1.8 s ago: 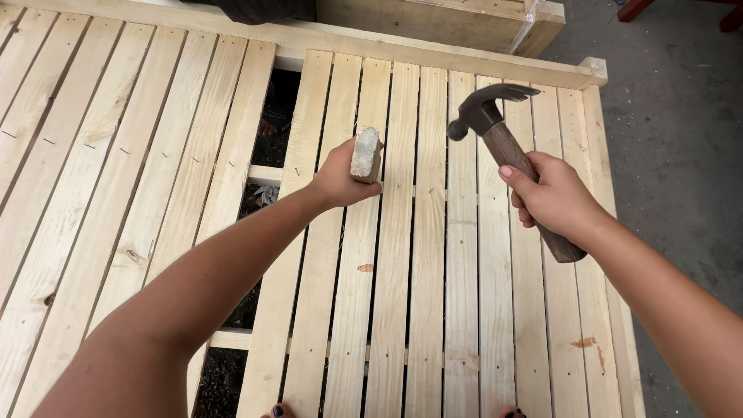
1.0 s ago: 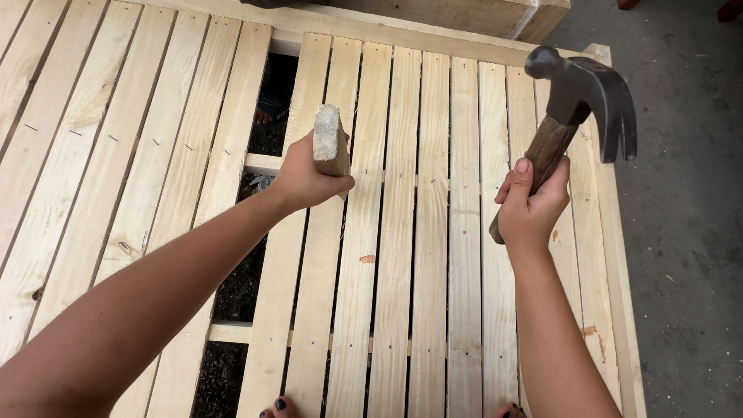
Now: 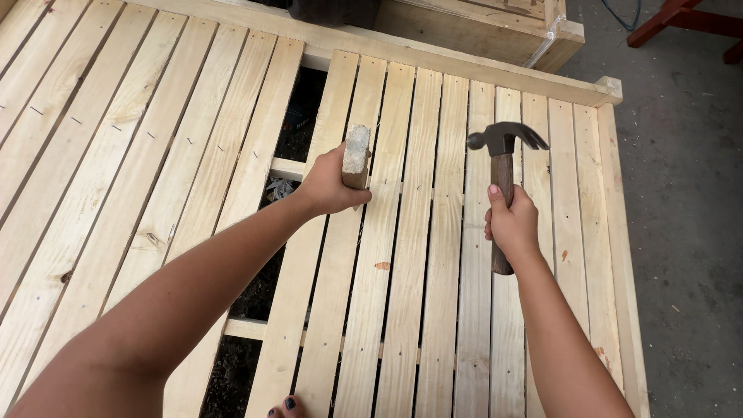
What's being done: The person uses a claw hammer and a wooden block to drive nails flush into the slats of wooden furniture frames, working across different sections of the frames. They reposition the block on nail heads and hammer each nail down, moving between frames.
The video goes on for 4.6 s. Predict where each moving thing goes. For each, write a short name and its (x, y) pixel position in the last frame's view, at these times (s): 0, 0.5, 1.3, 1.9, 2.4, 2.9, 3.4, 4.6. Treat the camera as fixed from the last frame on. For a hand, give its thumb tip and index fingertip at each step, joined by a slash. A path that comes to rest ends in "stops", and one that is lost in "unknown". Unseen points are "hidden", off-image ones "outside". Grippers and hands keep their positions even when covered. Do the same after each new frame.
claw hammer with wooden handle: (502, 178) (462, 213) (503, 149) (475, 167) (436, 212) (424, 186) (477, 135) (409, 142)
tapered wooden block: (355, 163) (368, 142) (346, 134) (361, 136) (338, 148) (343, 135) (334, 137) (307, 142)
left hand: (369, 196)/(366, 155) (379, 172)/(373, 137) (366, 159)/(352, 129) (376, 166)/(365, 130) (355, 177)/(346, 138) (359, 162)/(349, 129) (353, 163)/(340, 129) (324, 172)/(315, 139)
right hand: (493, 188)/(494, 202) (456, 221)/(462, 238) (481, 180)/(483, 192) (458, 191)/(464, 199) (424, 217)/(433, 233) (409, 195)/(423, 187) (447, 163)/(453, 161) (399, 167)/(406, 177)

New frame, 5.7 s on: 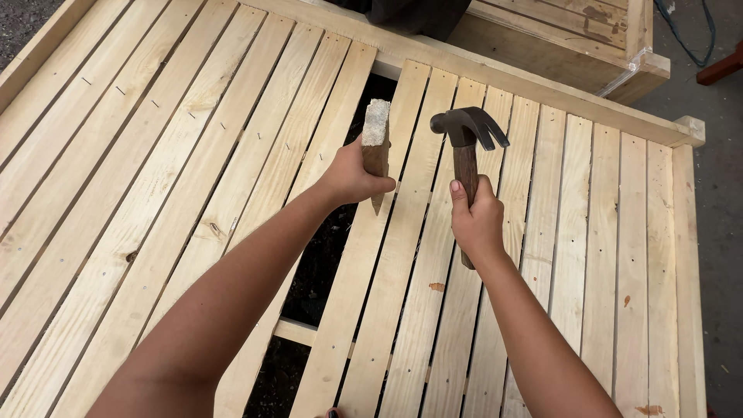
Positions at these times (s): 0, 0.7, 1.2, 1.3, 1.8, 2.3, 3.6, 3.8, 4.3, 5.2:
claw hammer with wooden handle: (466, 167) (433, 135) (442, 140) (443, 111) (465, 175) (497, 182) (450, 185) (449, 184) (447, 186) (424, 191)
tapered wooden block: (376, 152) (346, 144) (344, 146) (338, 146) (334, 146) (360, 238) (507, 197) stops
left hand: (394, 185)/(384, 145) (365, 169)/(352, 137) (365, 170)/(350, 140) (360, 168)/(345, 143) (354, 152)/(338, 138) (399, 222)/(371, 211) (368, 191)/(367, 188) (365, 192)/(360, 180) (369, 190)/(365, 172) (376, 189)/(356, 177)
right hand: (455, 189)/(460, 198) (424, 160)/(433, 169) (431, 152)/(438, 170) (432, 129)/(437, 144) (453, 179)/(464, 196) (501, 195)/(528, 196) (443, 206)/(444, 202) (442, 207)/(443, 203) (439, 209)/(442, 204) (423, 204)/(437, 201)

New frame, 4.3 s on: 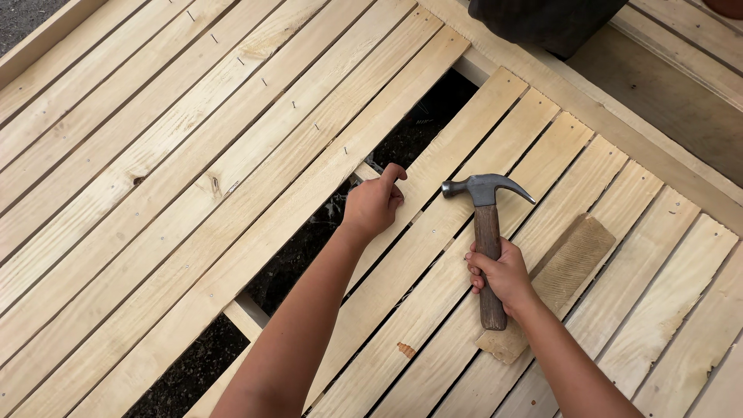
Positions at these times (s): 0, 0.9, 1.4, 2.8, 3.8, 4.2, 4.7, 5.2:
claw hammer with wooden handle: (488, 233) (450, 231) (452, 250) (533, 228) (457, 221) (444, 227) (450, 222) (442, 204)
tapered wooden block: (550, 284) (550, 284) (550, 284) (464, 277) (339, 214) (327, 200) (322, 193) (313, 192)
left hand: (396, 202)/(400, 180) (406, 203)/(389, 182) (332, 270)/(323, 253) (459, 301)/(444, 263) (365, 251)/(328, 232) (365, 227)/(321, 218) (361, 217)/(317, 208) (345, 223)/(314, 206)
right hand: (466, 256)/(473, 251) (440, 246)/(461, 249) (434, 261)/(440, 265) (503, 253)/(509, 244) (448, 235)/(466, 244) (436, 244)/(455, 248) (443, 235)/(460, 243) (435, 228)/(452, 239)

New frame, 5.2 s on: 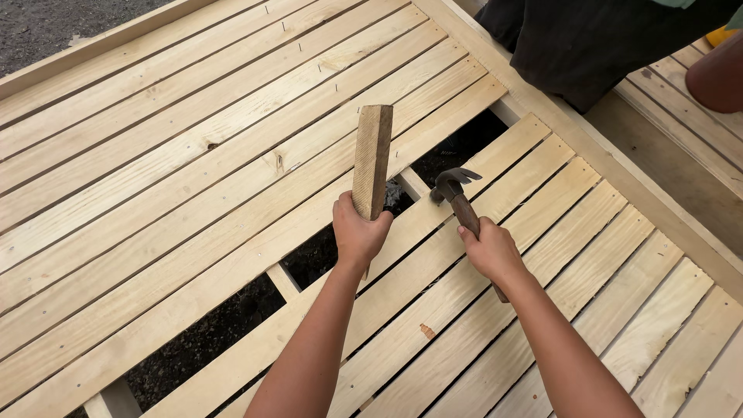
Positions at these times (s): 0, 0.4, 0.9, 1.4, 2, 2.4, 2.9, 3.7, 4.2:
claw hammer with wooden handle: (467, 217) (456, 227) (400, 207) (460, 174) (455, 173) (440, 140) (390, 119) (439, 184) (456, 188)
tapered wooden block: (370, 180) (389, 216) (291, 110) (299, 109) (353, 130) (370, 144) (370, 152) (379, 143) (380, 140)
left hand: (383, 216)/(356, 199) (394, 249)/(371, 238) (308, 143)/(286, 146) (310, 152)/(302, 133) (379, 163)/(382, 147) (380, 174)/(388, 142) (380, 174)/(390, 136) stops
right hand: (458, 237)/(470, 250) (446, 228)/(449, 244) (383, 230)/(389, 222) (446, 195)/(451, 190) (431, 190)/(441, 190) (429, 150)/(427, 167) (363, 121)/(394, 125) (431, 189)/(434, 218) (438, 188)/(443, 212)

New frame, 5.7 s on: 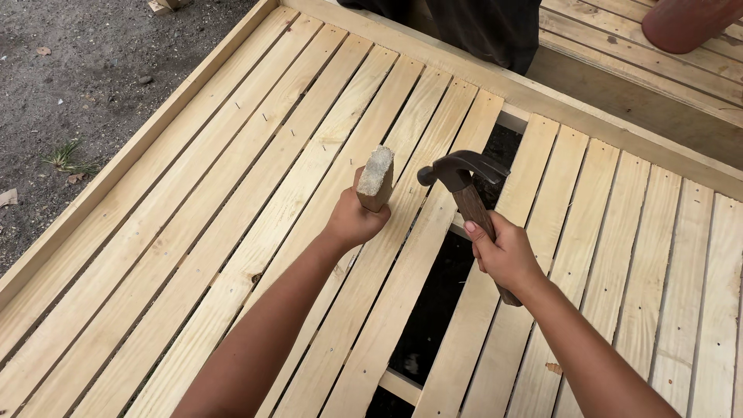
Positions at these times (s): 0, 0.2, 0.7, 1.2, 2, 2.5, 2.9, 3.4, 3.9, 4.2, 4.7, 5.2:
claw hammer with wooden handle: (474, 212) (512, 140) (449, 159) (561, 43) (442, 214) (523, 185) (495, 182) (445, 214) (471, 192) (509, 233) (507, 257) (515, 252)
tapered wooden block: (375, 182) (372, 182) (386, 185) (386, 186) (387, 186) (390, 188) (391, 186) (399, 181) (421, 174) (418, 191) (295, 157) (313, 211)
left hand: (384, 211)/(377, 190) (383, 210)/(376, 208) (390, 211)/(378, 213) (389, 215)/(375, 219) (390, 216)/(376, 221) (391, 216)/(377, 220) (390, 214)/(377, 222) (393, 210)/(384, 216) (409, 206)/(410, 172) (411, 216)/(407, 183) (326, 174)/(317, 132) (340, 214)/(335, 184)
right hand: (466, 220)/(474, 238) (510, 193)/(501, 173) (440, 190)/(477, 178) (538, 77)/(538, 89) (436, 221)/(452, 234) (494, 205)/(494, 197) (475, 201)/(473, 210) (439, 215)/(455, 225) (451, 195)/(476, 210) (497, 238)/(524, 247) (509, 266)/(531, 266) (507, 265)/(517, 260)

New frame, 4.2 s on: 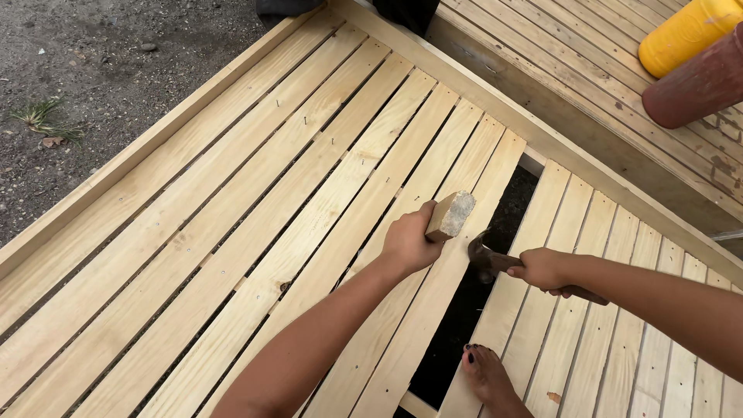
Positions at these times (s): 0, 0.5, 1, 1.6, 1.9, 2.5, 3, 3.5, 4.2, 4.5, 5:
claw hammer with wooden handle: (517, 266) (509, 287) (514, 283) (475, 254) (496, 236) (494, 199) (521, 208) (520, 172) (486, 204) (467, 198) (440, 225)
tapered wooden block: (448, 218) (357, 174) (355, 226) (350, 228) (368, 255) (415, 233) (406, 238) (397, 253) (405, 265) (406, 263) (416, 256)
left hand: (438, 241)/(437, 208) (386, 195)/(381, 153) (379, 233)/(378, 202) (382, 239)/(374, 208) (396, 262)/(385, 225) (416, 250)/(413, 219) (412, 253)/(411, 232) (406, 273)/(387, 242) (412, 261)/(396, 226) (412, 262)/(404, 237) (418, 259)/(407, 231)
right hand: (506, 270)/(529, 281) (511, 296)/(529, 298) (508, 295)/(515, 290) (468, 264)/(471, 272) (490, 251)/(493, 257) (513, 225)/(517, 211) (509, 233)/(505, 221) (521, 191)/(518, 197) (457, 215)/(462, 215) (453, 213)/(456, 210) (438, 233)/(453, 237)

